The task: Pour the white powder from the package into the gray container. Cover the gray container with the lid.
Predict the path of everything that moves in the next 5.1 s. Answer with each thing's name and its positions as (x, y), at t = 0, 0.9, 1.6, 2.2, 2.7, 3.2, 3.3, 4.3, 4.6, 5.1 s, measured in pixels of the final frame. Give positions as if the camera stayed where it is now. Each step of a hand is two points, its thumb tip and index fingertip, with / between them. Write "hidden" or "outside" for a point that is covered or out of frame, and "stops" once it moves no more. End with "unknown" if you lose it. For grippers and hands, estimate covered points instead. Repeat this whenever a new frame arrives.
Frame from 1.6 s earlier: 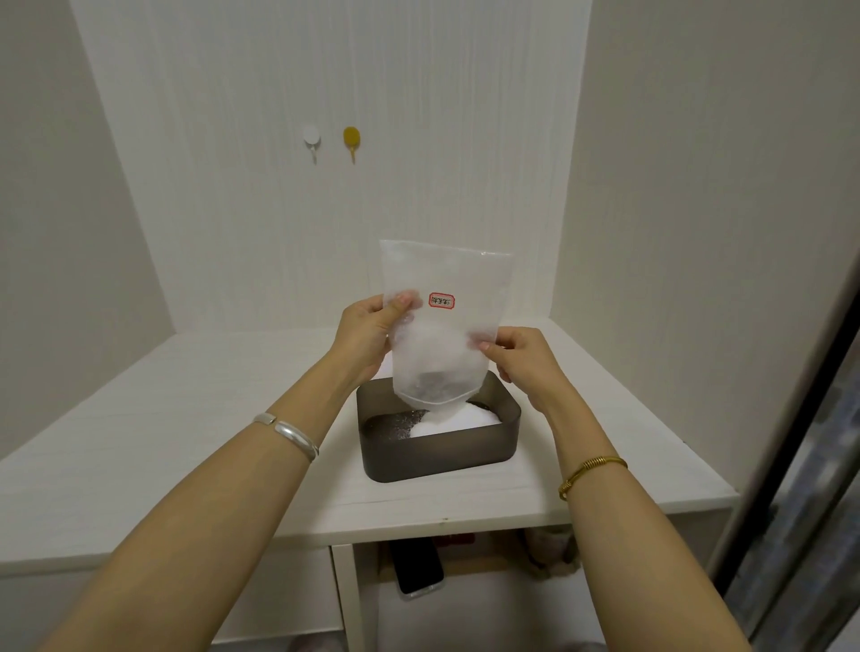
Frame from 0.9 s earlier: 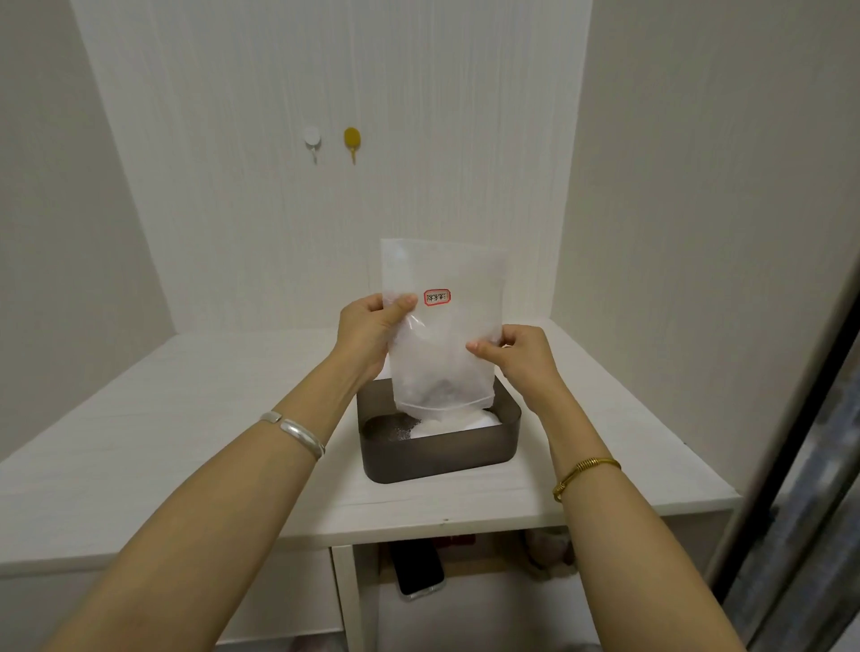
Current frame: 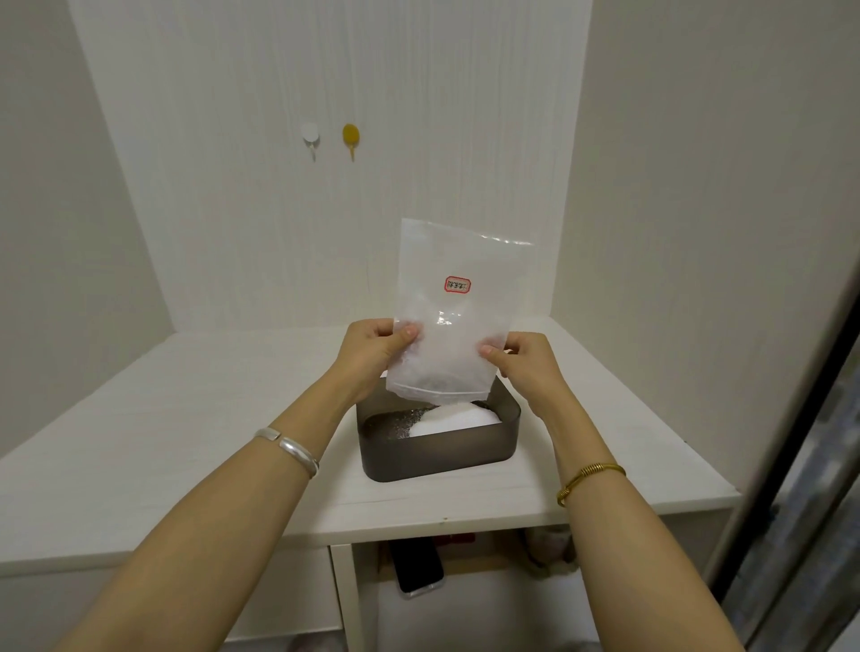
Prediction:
translucent plastic package with red label: (454, 315) (445, 314) (440, 303) (448, 314) (452, 318) (438, 318) (440, 338) (565, 374) (577, 419) (538, 422)
left hand: (416, 329)/(420, 330) (411, 311)/(416, 309) (422, 350)/(418, 342) (424, 357)/(419, 352) (424, 362)/(420, 355) (425, 353)/(415, 353) (427, 356)/(417, 355) (507, 330)/(473, 333) (449, 357)/(449, 340) (401, 348)/(408, 336)
right hand: (480, 344)/(476, 340) (471, 354)/(490, 368) (471, 357)/(467, 343) (467, 369)/(484, 386) (469, 368)/(497, 381) (494, 356)/(489, 353) (495, 360)/(489, 356) (602, 373)/(609, 353) (632, 416)/(624, 407) (567, 417)/(570, 414)

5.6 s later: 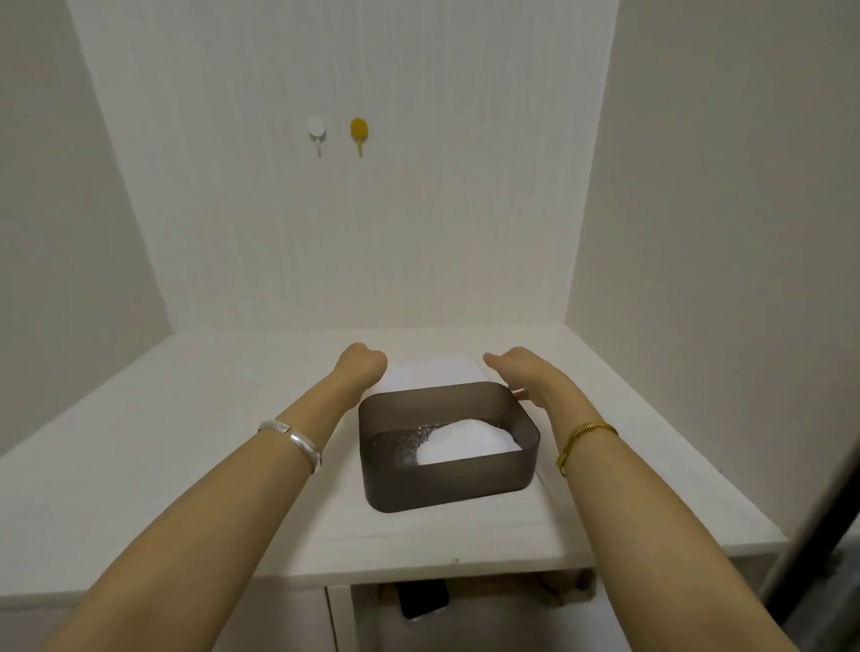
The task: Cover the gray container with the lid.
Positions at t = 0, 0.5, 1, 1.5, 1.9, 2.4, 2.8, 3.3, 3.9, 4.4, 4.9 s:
white rectangular lid: (433, 372) (429, 358) (448, 343) (462, 391) (520, 426) (460, 454) (458, 473) (458, 484) (439, 482) (416, 470) (434, 462)
gray rectangular container: (447, 446) (447, 446) (447, 446) (447, 446) (447, 446) (447, 446) (447, 446) (447, 446) (446, 471) (419, 467) (413, 470)
left hand: (375, 368)/(378, 366) (374, 357)/(380, 360) (359, 354)/(374, 343) (358, 329)/(369, 321) (357, 317)/(382, 318) (356, 391)/(358, 374) (356, 404)/(353, 383) (360, 411)/(367, 397) (362, 419)/(352, 390) (342, 410)/(370, 397) (353, 381)/(351, 373)
right hand: (485, 352)/(499, 359) (477, 371)/(482, 379) (517, 360)/(518, 349) (529, 315)/(500, 339) (527, 340)/(534, 356) (513, 399)/(512, 378) (506, 409)/(507, 376) (506, 406)/(505, 377) (508, 403)/(505, 375) (491, 406)/(484, 402) (471, 389)/(479, 378)

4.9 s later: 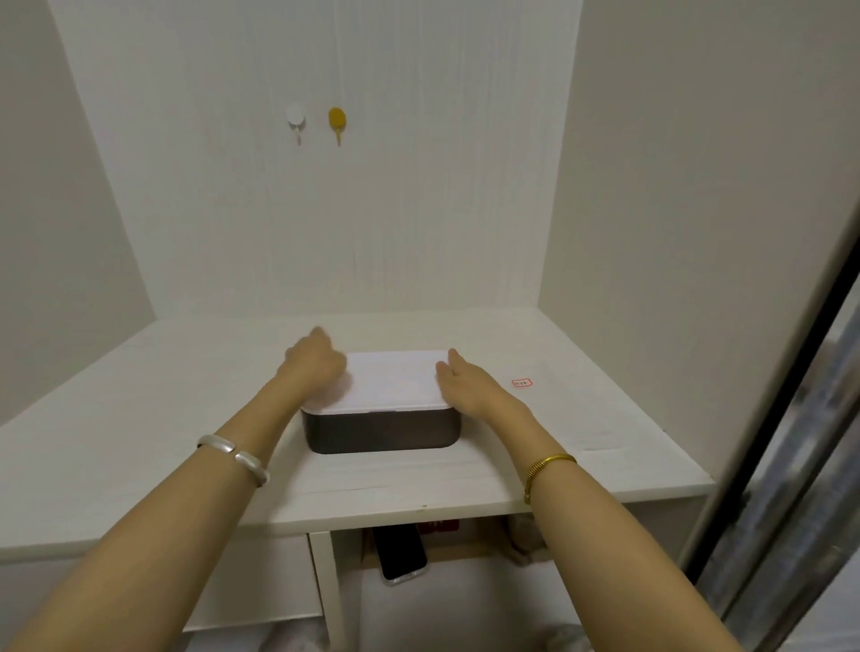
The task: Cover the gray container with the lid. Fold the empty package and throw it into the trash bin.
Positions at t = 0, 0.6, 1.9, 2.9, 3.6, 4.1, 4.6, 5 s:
translucent plastic package with red label: (554, 410) (551, 409) (512, 294) (474, 299) (472, 330) (462, 323) (472, 353) (489, 361)
white rectangular lid: (383, 379) (404, 388) stops
left hand: (332, 356)/(331, 349) (513, 377)/(529, 378) (447, 278)/(464, 287) (413, 321)/(426, 314) (412, 299)/(431, 321) (414, 337)/(430, 339) (415, 350)/(428, 345) (421, 366)/(449, 359)
right hand: (442, 361)/(451, 353) (547, 427)/(576, 418) (580, 258)/(561, 269) (515, 326)/(507, 319) (506, 340)/(506, 336) (508, 352)/(501, 341) (526, 333)/(502, 343) (526, 368)/(525, 364)

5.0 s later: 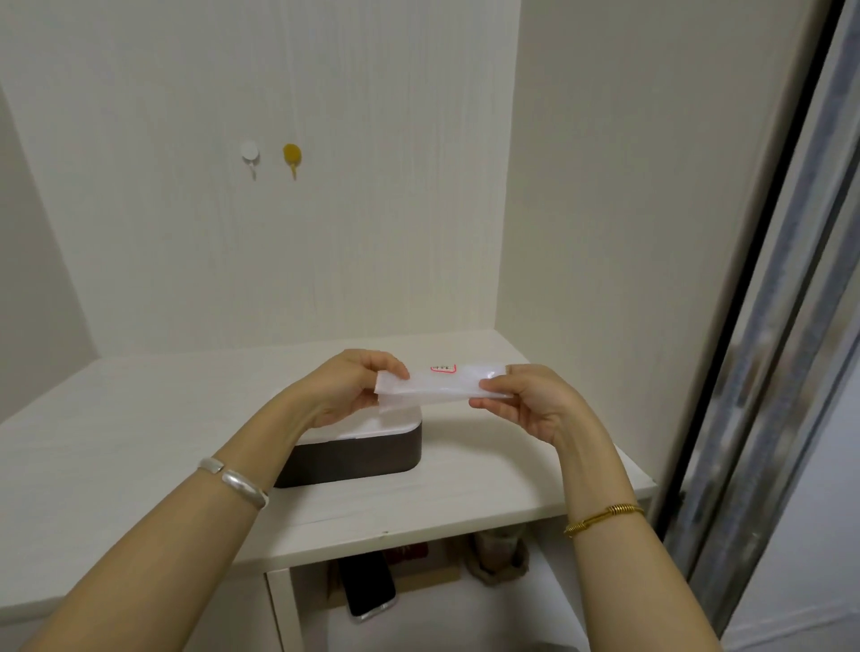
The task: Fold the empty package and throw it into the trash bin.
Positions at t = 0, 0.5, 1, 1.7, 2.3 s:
translucent plastic package with red label: (442, 383) (591, 424) outside outside outside
left hand: (379, 392)/(406, 384) (496, 401)/(522, 389) (727, 560)/(780, 566) outside outside
right hand: (479, 388)/(478, 384) (636, 439)/(632, 427) outside outside outside

